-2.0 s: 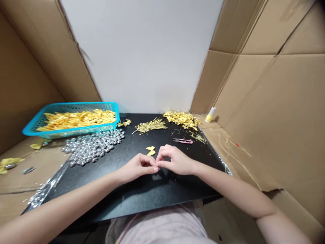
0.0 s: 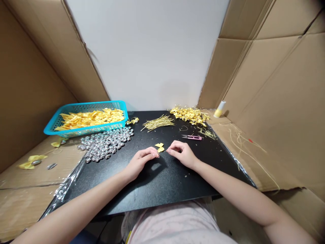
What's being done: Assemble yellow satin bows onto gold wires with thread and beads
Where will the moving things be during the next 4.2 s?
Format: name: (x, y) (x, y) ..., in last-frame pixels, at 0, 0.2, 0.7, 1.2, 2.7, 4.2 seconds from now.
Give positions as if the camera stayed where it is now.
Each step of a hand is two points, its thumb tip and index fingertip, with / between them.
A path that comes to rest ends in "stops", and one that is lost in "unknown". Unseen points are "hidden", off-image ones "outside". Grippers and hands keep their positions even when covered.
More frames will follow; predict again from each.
yellow thread spool on white cone: (219, 110) (219, 110) (219, 110) (219, 110) (164, 95) (132, 104)
left hand: (157, 154)/(159, 160) (157, 154)/(158, 159) (162, 161)/(161, 167) (157, 160)/(155, 161) (168, 99)/(164, 92) (118, 83)/(123, 94)
right hand: (167, 151)/(167, 154) (166, 151)/(167, 154) (161, 160)/(164, 159) (191, 125)/(190, 122) (167, 96)/(166, 108) (216, 89)/(221, 99)

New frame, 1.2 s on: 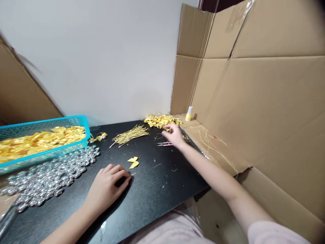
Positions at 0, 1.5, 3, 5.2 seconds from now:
yellow thread spool on white cone: (189, 114) (135, 105) (97, 119) outside
left hand: (132, 178)/(130, 180) (132, 112)/(128, 105) (68, 99)/(76, 110) outside
right hand: (164, 132)/(163, 129) (129, 110)/(132, 121) (177, 99)/(182, 107) unknown

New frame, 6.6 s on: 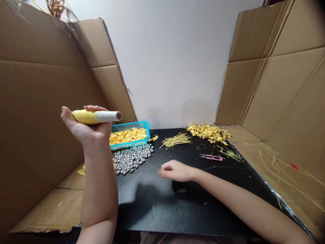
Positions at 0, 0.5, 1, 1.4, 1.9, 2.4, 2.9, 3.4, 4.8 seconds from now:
yellow thread spool on white cone: (96, 117) (114, 119) (130, 125) (156, 133) (162, 135) (160, 128) (167, 137) (157, 139) (158, 129)
left hand: (60, 107)/(80, 110) (93, 105)/(100, 111) (121, 100)/(127, 109) (156, 109)/(157, 118) (163, 113)/(162, 119) (151, 110)/(150, 117) (166, 115)/(168, 122) (160, 116)/(162, 123) (154, 112)/(162, 121)
right hand: (156, 175)/(165, 172) (202, 119)/(212, 127) (226, 120)/(229, 123) (166, 141)/(169, 140) (166, 143)/(170, 145) (162, 153)/(168, 153) (193, 119)/(194, 128) (214, 124)/(218, 130) (166, 145)/(172, 149)

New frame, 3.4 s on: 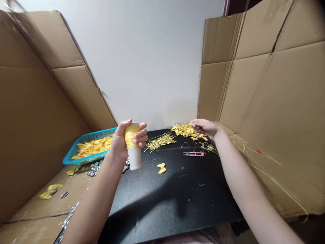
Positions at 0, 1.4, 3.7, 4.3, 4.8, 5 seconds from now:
yellow thread spool on white cone: (133, 145) (135, 135) (59, 127) (146, 128) (147, 128) (142, 127)
yellow satin bow: (161, 168) (161, 168) (161, 168) (161, 168) (161, 168) (180, 151)
left hand: (133, 121)/(137, 128) (129, 118)/(139, 126) (8, 134)/(40, 135) (130, 113)/(135, 127) (130, 114)/(133, 127) (124, 112)/(128, 126)
right hand: (191, 123)/(196, 128) (143, 151)/(152, 154) (214, 117)/(216, 117) (145, 149)/(149, 137) (162, 141)/(161, 139) (179, 129)/(176, 131)

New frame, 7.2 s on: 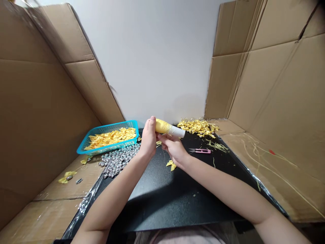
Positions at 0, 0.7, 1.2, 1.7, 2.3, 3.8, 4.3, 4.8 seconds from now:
yellow thread spool on white cone: (168, 129) (163, 127) (175, 147) (165, 128) (158, 122) (164, 133) (157, 124) (152, 119)
left hand: (154, 116)/(156, 126) (161, 120)/(157, 122) (169, 140)/(173, 136) (168, 131)/(161, 124) (162, 122)/(153, 123) (167, 131)/(162, 130) (159, 121)/(158, 120) (148, 116)/(150, 115)
right hand: (157, 135)/(162, 137) (156, 151)/(163, 161) (189, 111)/(193, 117) (169, 137)/(173, 141) (167, 133)/(170, 138) (177, 127)/(182, 131) (164, 131)/(168, 139) (175, 122)/(189, 130)

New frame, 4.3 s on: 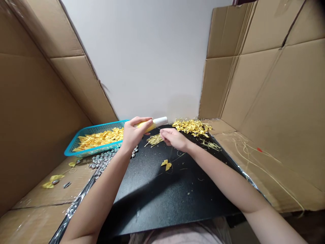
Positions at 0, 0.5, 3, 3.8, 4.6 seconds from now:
yellow thread spool on white cone: (152, 124) (146, 119) hidden (52, 113) (153, 123)
left hand: (154, 121)/(153, 120) (143, 115)/(144, 115) unknown
right hand: (158, 131)/(163, 139) (170, 122)/(183, 130) (256, 91)/(261, 104) (205, 154)/(211, 162) (157, 132)/(163, 139)

